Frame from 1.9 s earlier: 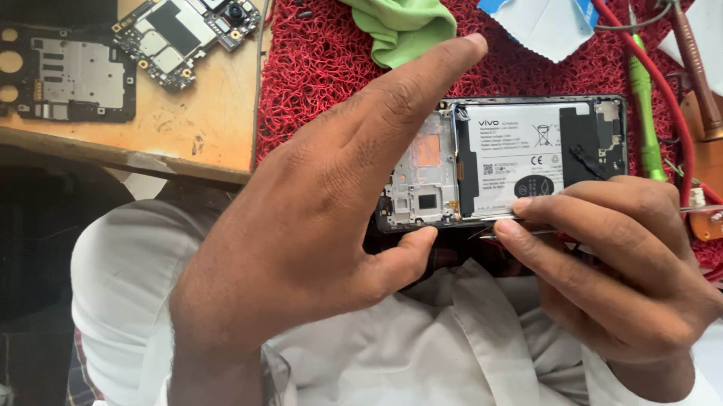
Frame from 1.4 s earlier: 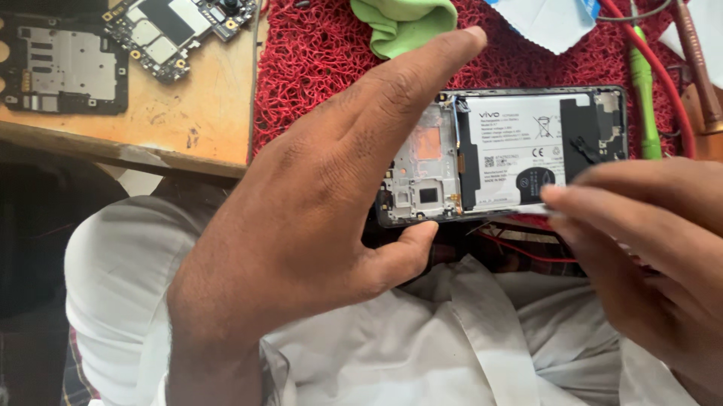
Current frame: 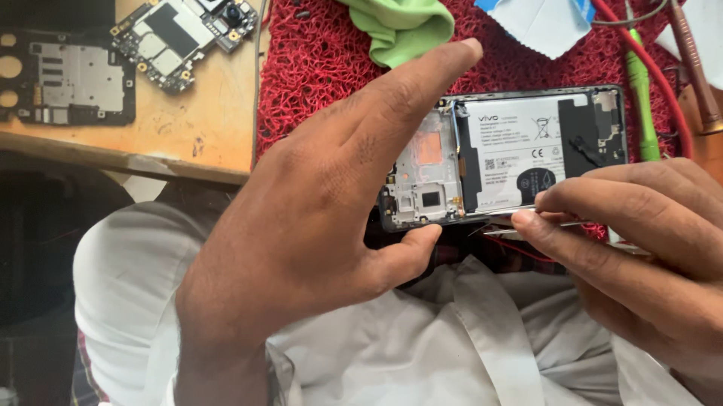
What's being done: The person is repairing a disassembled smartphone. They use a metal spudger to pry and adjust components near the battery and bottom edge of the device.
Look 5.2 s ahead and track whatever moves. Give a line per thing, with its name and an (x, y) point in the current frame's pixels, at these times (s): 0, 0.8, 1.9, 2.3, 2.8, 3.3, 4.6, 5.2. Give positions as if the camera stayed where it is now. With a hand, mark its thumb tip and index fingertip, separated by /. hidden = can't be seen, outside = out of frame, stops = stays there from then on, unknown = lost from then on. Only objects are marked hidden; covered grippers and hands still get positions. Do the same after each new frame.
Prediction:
metal tweezers: (561, 222) (561, 221) (558, 228) (579, 228) (552, 236) (546, 231) (538, 235) (548, 226)
opened Vivo smartphone: (502, 158) (507, 153) (509, 156) (507, 160) (507, 162) (505, 159) (506, 160) (541, 154)
left hand: (427, 234)/(448, 59) (432, 229)/(455, 54) (432, 235)/(451, 59) (435, 237)/(451, 64) (430, 241)/(446, 66) (430, 240)/(452, 66) (434, 243)/(447, 160) (485, 241)/(471, 199)
right hand: (572, 259)/(531, 216) (579, 274)/(524, 223) (575, 271)/(523, 226) (595, 270)/(543, 224) (568, 281)/(523, 233) (546, 270)/(509, 226) (544, 280)/(502, 234) (533, 251)/(515, 224)

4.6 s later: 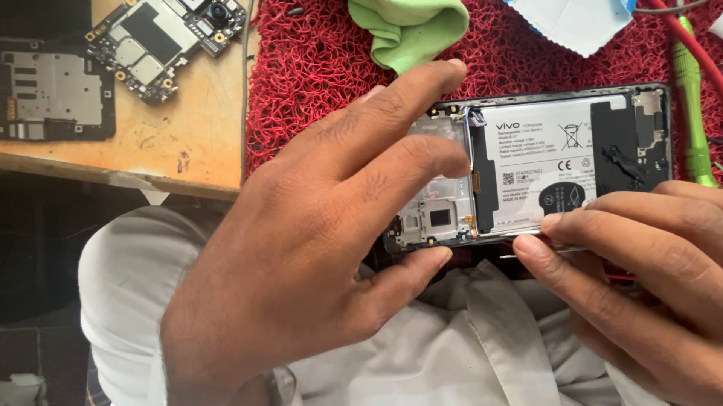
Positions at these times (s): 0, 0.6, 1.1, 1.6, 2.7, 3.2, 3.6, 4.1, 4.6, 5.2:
metal tweezers: (565, 245) (577, 236) (579, 237) (589, 225) (598, 240) (585, 243) (576, 244) (571, 245) (571, 240) (571, 238)
opened Vivo smartphone: (524, 168) (568, 161) (578, 168) (581, 150) (524, 149) (512, 142) stops
left hand: (441, 258)/(453, 169) (498, 260)/(482, 212) (507, 225)/(483, 208) (507, 239)/(503, 219) (466, 242)/(467, 213) (459, 231)/(459, 205) (460, 236)/(458, 188) (465, 241)/(458, 183) stops
right hand: (572, 292)/(522, 244) (559, 261)/(537, 235) (570, 265)/(544, 232) (561, 257)/(558, 221) (592, 261)/(560, 239) (573, 258)/(555, 244) (581, 267)/(546, 240) (579, 266)/(548, 241) (575, 258)/(548, 240) (568, 266)/(549, 237)

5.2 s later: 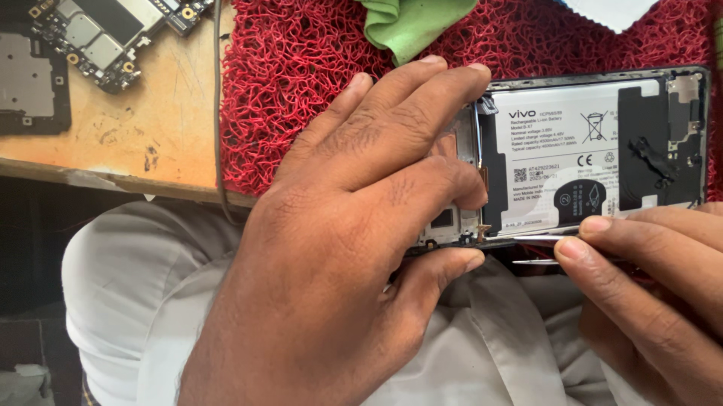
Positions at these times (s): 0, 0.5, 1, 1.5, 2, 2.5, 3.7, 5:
metal tweezers: (596, 250) (599, 260) (620, 245) (592, 245) (588, 245) (588, 244) (596, 246) (601, 243)
right hand: (590, 278)/(572, 253) (593, 275)/(574, 254) (624, 279)/(584, 244) (590, 286)/(553, 249) (590, 280)/(550, 254) (592, 277)/(562, 250) (593, 280)/(565, 252) (611, 257)/(575, 235)

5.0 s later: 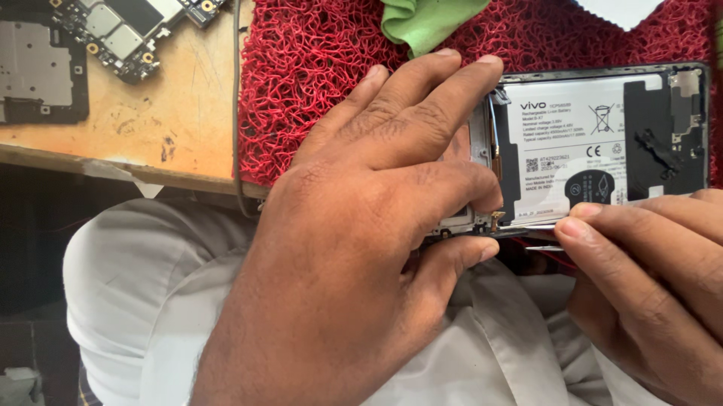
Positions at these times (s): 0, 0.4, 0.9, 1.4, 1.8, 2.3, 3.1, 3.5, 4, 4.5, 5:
opened Vivo smartphone: (551, 151) (549, 152) (555, 148) (547, 144) (546, 144) (548, 142) (558, 141) (550, 143) (560, 143) (562, 140) (565, 138)
left hand: (493, 263)/(482, 208) (494, 258)/(484, 209) (490, 261)/(484, 205) (488, 258)/(477, 200) (490, 254)/(474, 205) (489, 249)/(478, 196) (497, 256)/(491, 194) (493, 254)/(481, 196) (492, 258)/(483, 197) (497, 258)/(489, 198) (508, 262)/(498, 205)
right hand: (605, 251)/(573, 228) (611, 255)/(574, 232) (593, 270)/(562, 230) (583, 259)/(563, 233) (589, 259)/(565, 236) (585, 273)/(559, 240) (603, 255)/(556, 228) (587, 262)/(558, 232) (581, 252)/(555, 227) (565, 288)/(551, 238) (595, 250)/(574, 223)

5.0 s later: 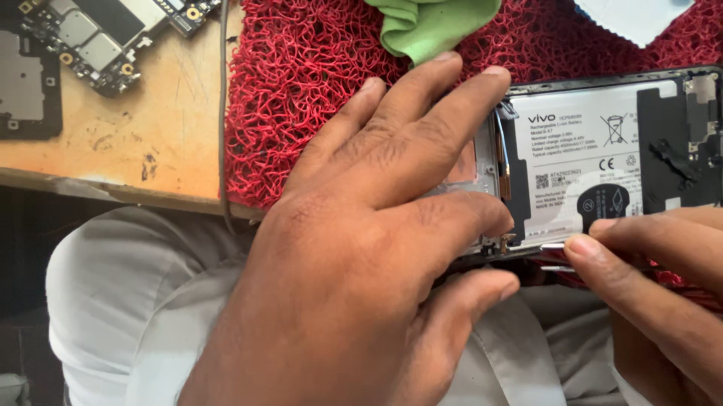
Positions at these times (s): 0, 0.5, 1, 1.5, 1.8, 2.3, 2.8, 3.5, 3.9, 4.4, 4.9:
metal tweezers: (612, 255) (594, 254) (586, 248) (592, 261) (590, 257) (575, 254) (566, 262) (566, 267) (568, 266) (555, 272) (576, 264)
opened Vivo smartphone: (560, 166) (563, 161) (578, 152) (585, 168) (581, 158) (580, 155) (580, 164) (578, 162) (571, 165) (568, 161) (564, 163)
left hand: (500, 295)/(489, 235) (499, 263)/(499, 239) (510, 253)/(509, 245) (506, 282)/(507, 241) (523, 251)/(501, 248) (524, 255)/(526, 219) (526, 263)/(512, 244) (503, 264)/(502, 219) (493, 265)/(491, 223) (491, 268)/(492, 223) (489, 261)/(486, 223)
right hand: (596, 272)/(574, 246) (598, 271)/(557, 244) (598, 279)/(554, 239) (585, 285)/(557, 253) (582, 289)/(552, 246) (586, 291)/(551, 242) (567, 283)/(561, 274) (567, 284)/(560, 270) (576, 276)/(555, 263) (563, 284)/(556, 273) (577, 281)/(567, 260)

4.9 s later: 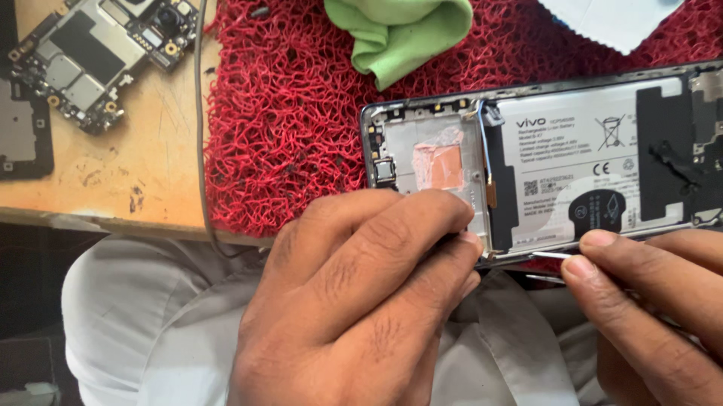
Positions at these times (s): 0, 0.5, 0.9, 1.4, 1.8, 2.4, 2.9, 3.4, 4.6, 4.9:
metal tweezers: (593, 270) (586, 261) (648, 262) (656, 275) (612, 267) (654, 256) (652, 262) (644, 261) (635, 262) (633, 259)
left hand: (475, 280)/(466, 240) (477, 273)/(468, 232) (458, 300)/(459, 256) (448, 302)/(454, 255) (444, 297)/(453, 254) (450, 284)/(449, 246) (463, 264)/(447, 238) (462, 264)/(457, 232) (451, 257)/(454, 217) (450, 253)/(453, 219)
right hand: (596, 288)/(580, 267) (577, 281)/(556, 261) (599, 265)/(570, 240) (608, 290)/(568, 251) (629, 288)/(618, 245) (619, 258)/(634, 250) (607, 266)/(635, 261) (607, 262)/(670, 252) (591, 257)/(664, 277) (591, 252)/(664, 271)

